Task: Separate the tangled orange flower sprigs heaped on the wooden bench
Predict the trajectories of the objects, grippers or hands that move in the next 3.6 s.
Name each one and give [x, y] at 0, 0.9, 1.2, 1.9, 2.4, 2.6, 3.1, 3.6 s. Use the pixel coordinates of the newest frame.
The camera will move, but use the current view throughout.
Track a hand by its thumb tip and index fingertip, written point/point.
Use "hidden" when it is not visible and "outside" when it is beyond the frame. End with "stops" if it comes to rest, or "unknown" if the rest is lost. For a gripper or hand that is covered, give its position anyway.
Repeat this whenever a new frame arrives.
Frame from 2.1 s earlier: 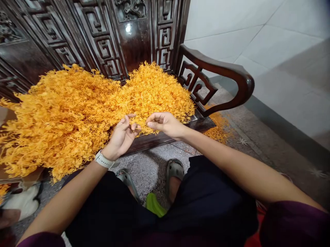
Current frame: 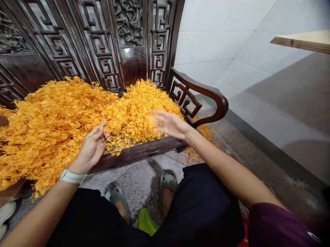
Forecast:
orange flower sprig: [109, 139] [128, 141] [101, 130] [122, 137] [126, 153] [120, 150] [125, 138] [91, 116]
left hand: [104, 129]/[107, 123] [124, 136]/[120, 127] [102, 126]/[96, 119] [124, 137]/[115, 133] [126, 143]/[115, 138] [118, 138]/[105, 133] [124, 134]/[115, 131] [99, 117]/[90, 112]
right hand: [162, 123]/[154, 130] [136, 144]/[141, 148] [147, 198]/[150, 200] [132, 145]/[132, 145] [127, 167]/[130, 167] [129, 202]/[132, 196] [130, 143]/[131, 139] outside

